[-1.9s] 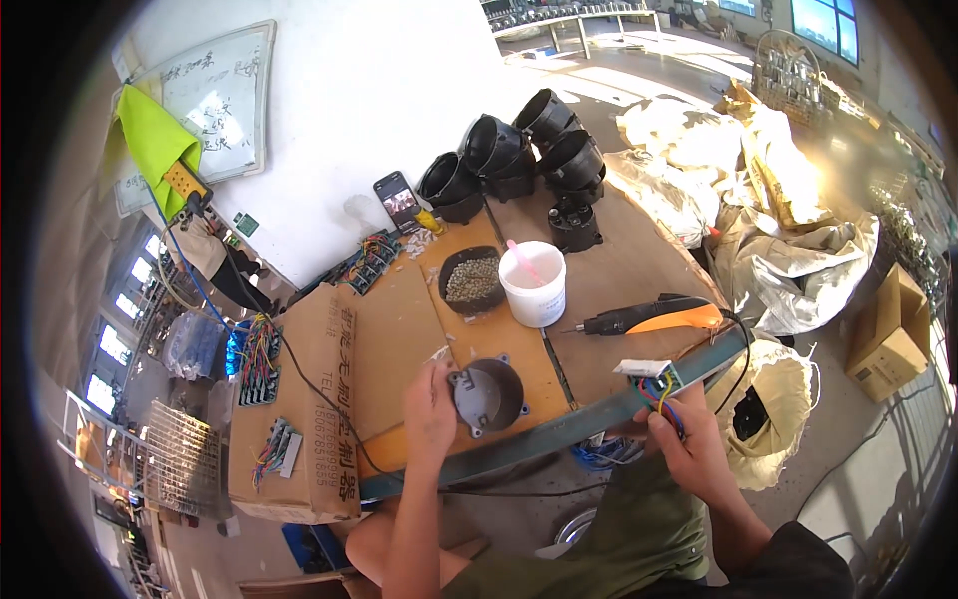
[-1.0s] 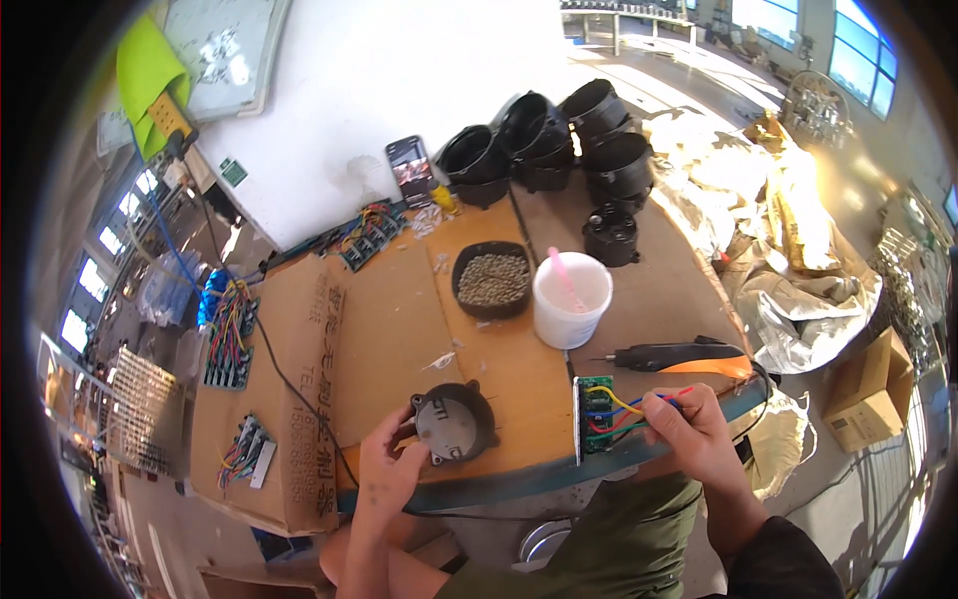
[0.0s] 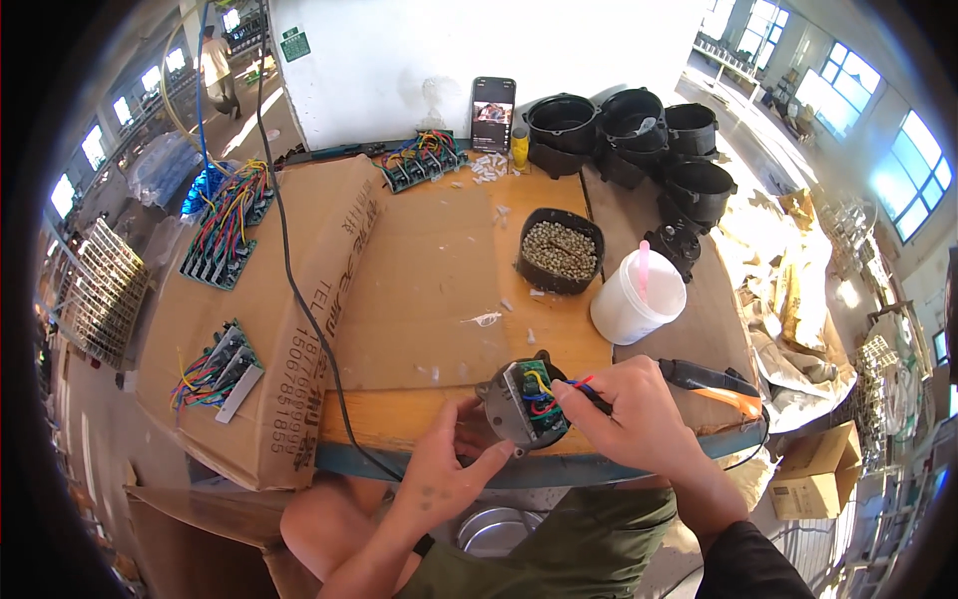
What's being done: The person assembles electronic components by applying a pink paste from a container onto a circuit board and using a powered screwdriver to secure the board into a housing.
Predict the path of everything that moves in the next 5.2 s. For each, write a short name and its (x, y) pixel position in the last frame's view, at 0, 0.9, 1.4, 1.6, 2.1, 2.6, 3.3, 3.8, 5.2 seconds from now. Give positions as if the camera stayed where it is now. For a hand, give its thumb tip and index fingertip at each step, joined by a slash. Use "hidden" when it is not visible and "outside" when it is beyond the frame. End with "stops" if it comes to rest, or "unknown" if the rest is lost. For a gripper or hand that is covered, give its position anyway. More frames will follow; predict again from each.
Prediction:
round black housing: (522, 407) (520, 416) (518, 413) (517, 414) (536, 409) stops
green circuit board with wires: (533, 394) (518, 399) (515, 397) (515, 400) (532, 411) stops
orange and black electric screwdriver: (707, 383) (707, 383) (707, 383) (707, 383) (707, 383) (709, 385) (741, 409) (841, 404) (757, 496)
left hand: (514, 452)/(482, 403) (554, 446)/(485, 391) (556, 446)/(502, 395) (555, 445)/(502, 397) (534, 473)/(479, 420) (508, 304)/(493, 290) (563, 241)/(551, 243) (540, 214)/(541, 229) (529, 484)/(555, 480)
right hand: (563, 394)/(592, 412) (529, 398)/(557, 402) (522, 403)/(546, 398) (515, 408)/(544, 397) (659, 364)/(660, 356) (724, 367)/(687, 398) (760, 392)/(736, 361) (824, 400)/(830, 318) (759, 520)/(773, 474)

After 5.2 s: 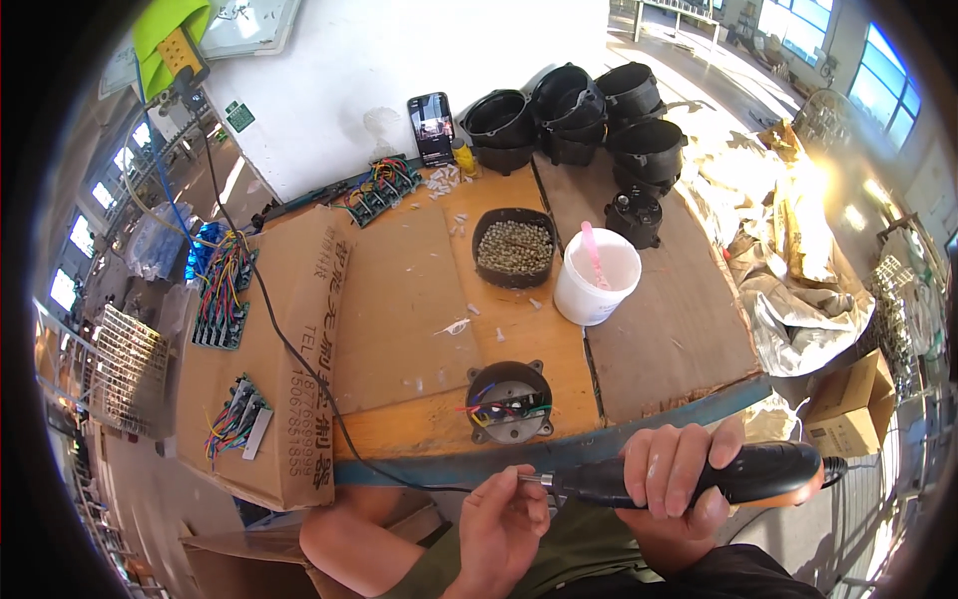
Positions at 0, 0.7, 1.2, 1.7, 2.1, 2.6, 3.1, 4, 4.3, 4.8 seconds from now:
round black housing: (509, 401) (509, 401) (510, 403) (509, 404) (502, 405) (498, 405) (497, 407) (512, 392) (535, 383) (540, 382)
green circuit board with wires: (509, 407) (509, 407) (514, 406) (515, 407) (497, 413) (495, 418) hidden hidden (540, 389) (543, 387)
orange and black electric screwdriver: (696, 478) (652, 389) (634, 401) (604, 385) (596, 368) (585, 369) (560, 372) (577, 389) (650, 351) (712, 409)
left hand: (504, 473)/(527, 466) (517, 457)/(468, 383) (522, 453)/(497, 390) (529, 452)/(502, 394) (525, 451)/(499, 403) (523, 453)/(498, 408) (530, 444)/(504, 407) (550, 428)/(526, 396) (554, 428)/(517, 383) (467, 462)/(473, 447)
right hand: (711, 501)/(725, 450) (568, 406)/(592, 356) (540, 403)/(560, 366) (518, 394)/(532, 356) (508, 384)/(520, 355) (503, 386)/(513, 358) (492, 386)/(502, 352) (505, 387)/(514, 353) (558, 350)/(586, 317) (680, 414)/(679, 368)

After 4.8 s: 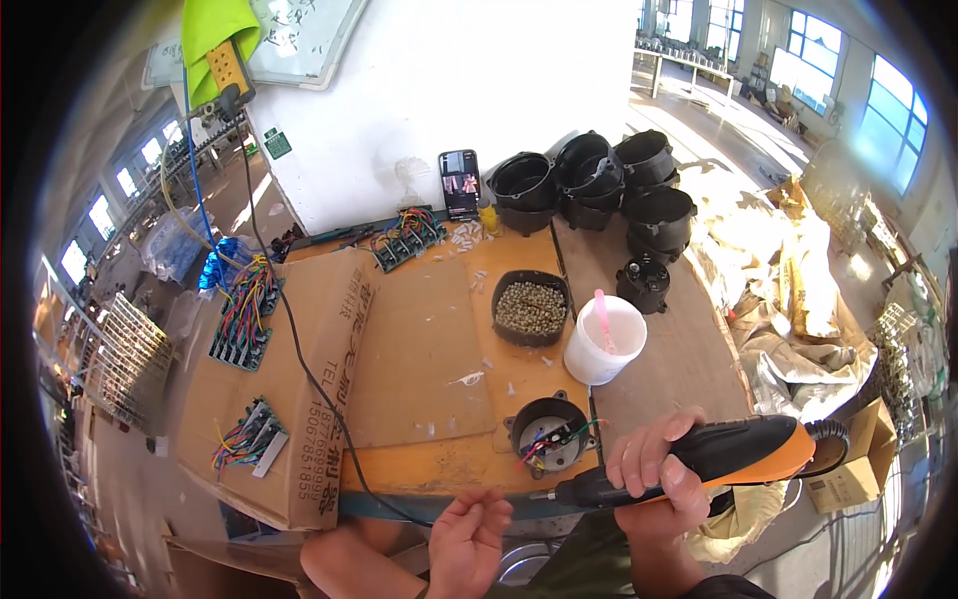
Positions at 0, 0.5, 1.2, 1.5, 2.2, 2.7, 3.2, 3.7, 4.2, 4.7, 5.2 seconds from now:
round black housing: (549, 434) (549, 434) (549, 434) (547, 428) (544, 429) (542, 441) (539, 453) (537, 465) (537, 469) (546, 454) (555, 439)
orange and black electric screwdriver: (699, 460) (700, 475) (689, 448) (669, 433) (613, 433) (552, 422) (552, 414) (539, 385) (551, 393) (627, 443) (653, 395)
left hand: (472, 503)/(478, 489) (500, 495)/(521, 504) (538, 502)/(502, 469) (568, 486)/(526, 431) (559, 476)/(529, 441) (566, 458)/(538, 423) (570, 455)/(534, 413) (579, 463)/(531, 409) (582, 461)/(537, 407) (578, 464)/(543, 409) (572, 471)/(515, 410)
right hand: (671, 464)/(673, 425) (671, 478)/(672, 444) (726, 459)/(728, 428) (614, 446)/(636, 413) (563, 463)/(583, 435) (504, 436)/(518, 411) (511, 425)/(523, 407) (496, 411)/(509, 397) (503, 423)/(510, 397) (525, 467)/(518, 419) (576, 413)/(587, 383)

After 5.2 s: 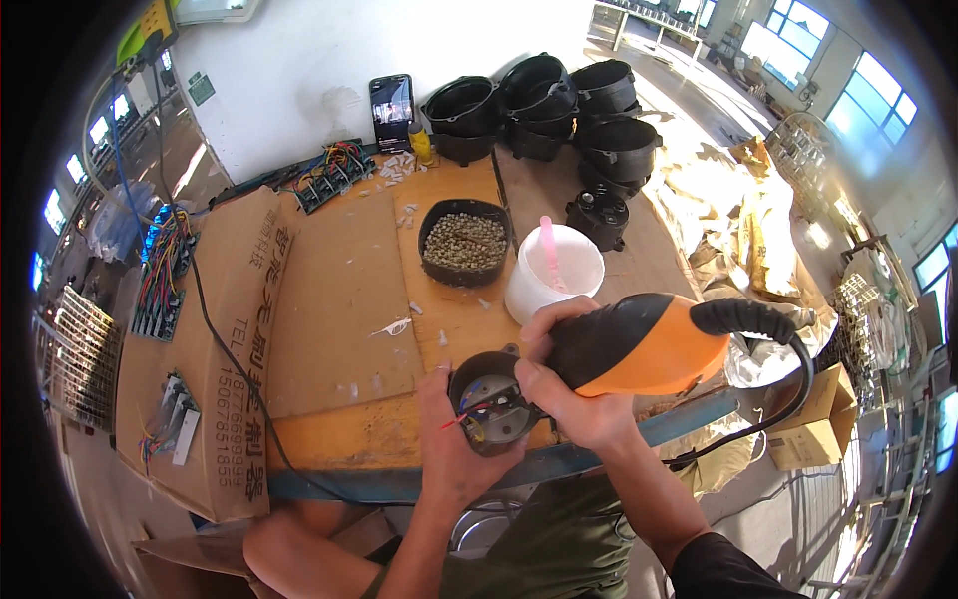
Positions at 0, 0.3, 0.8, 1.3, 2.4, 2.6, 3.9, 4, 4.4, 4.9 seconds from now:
round black housing: (495, 401) (495, 401) (493, 400) (494, 401) outside hidden hidden hidden hidden hidden
orange and black electric screwdriver: (629, 346) (621, 348) (631, 335) (607, 330) (647, 338) (638, 338) (641, 366) stops
strip of wired circuit boards: (172, 419) (172, 419) (172, 419) (172, 419) (172, 419) (172, 419) (172, 419) (178, 414) (187, 425) (257, 513)
left hand: (521, 435)/(448, 364) (522, 435)/(450, 364) (523, 435)/(450, 364) (524, 436)/(453, 366) outside outside (202, 482)/(163, 453) (206, 443)/(165, 398) (219, 436)/(155, 396) (289, 489)/(272, 473)
right hand: (521, 369)/(532, 330) (517, 371)/(529, 332) (532, 360)/(548, 323) (510, 370)/(523, 335) (653, 305)/(611, 335) (651, 303)/(603, 336) (381, 540)/(374, 543) (371, 554)/(366, 552) (243, 467)/(260, 465) (287, 471)/(311, 476)

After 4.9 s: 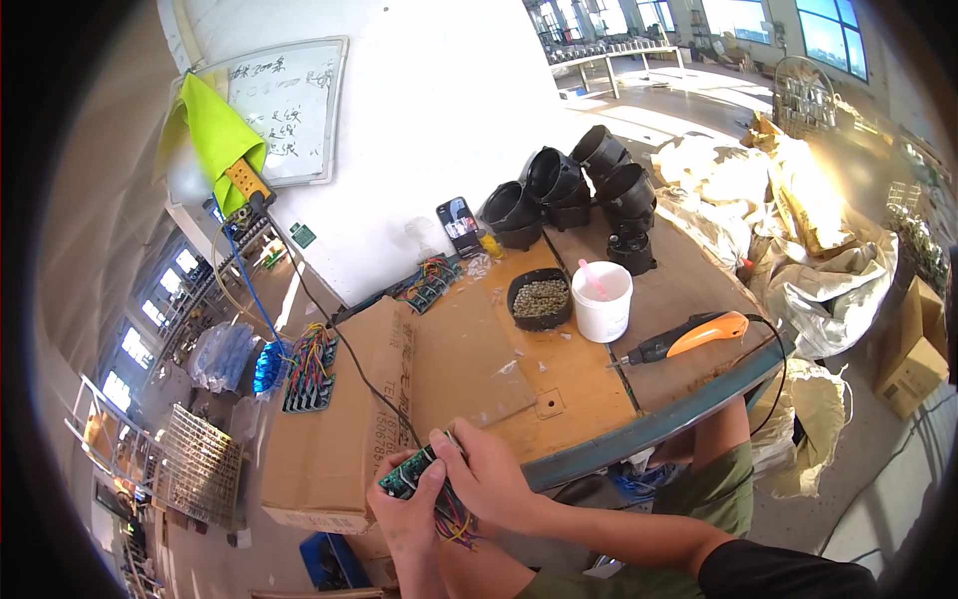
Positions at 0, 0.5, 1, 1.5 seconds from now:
strip of wired circuit boards: (410, 473) (425, 478) (328, 477) (322, 467)
green circuit board with wires: hidden (472, 466) (542, 437) (571, 418)
left hand: (436, 460)/(422, 458) (445, 474)/(437, 469) (319, 444)/(296, 444) (569, 464)/(549, 466)
right hand: (436, 436)/(453, 451) (472, 429)/(477, 459) (548, 395)/(524, 419) (568, 409)/(555, 398)

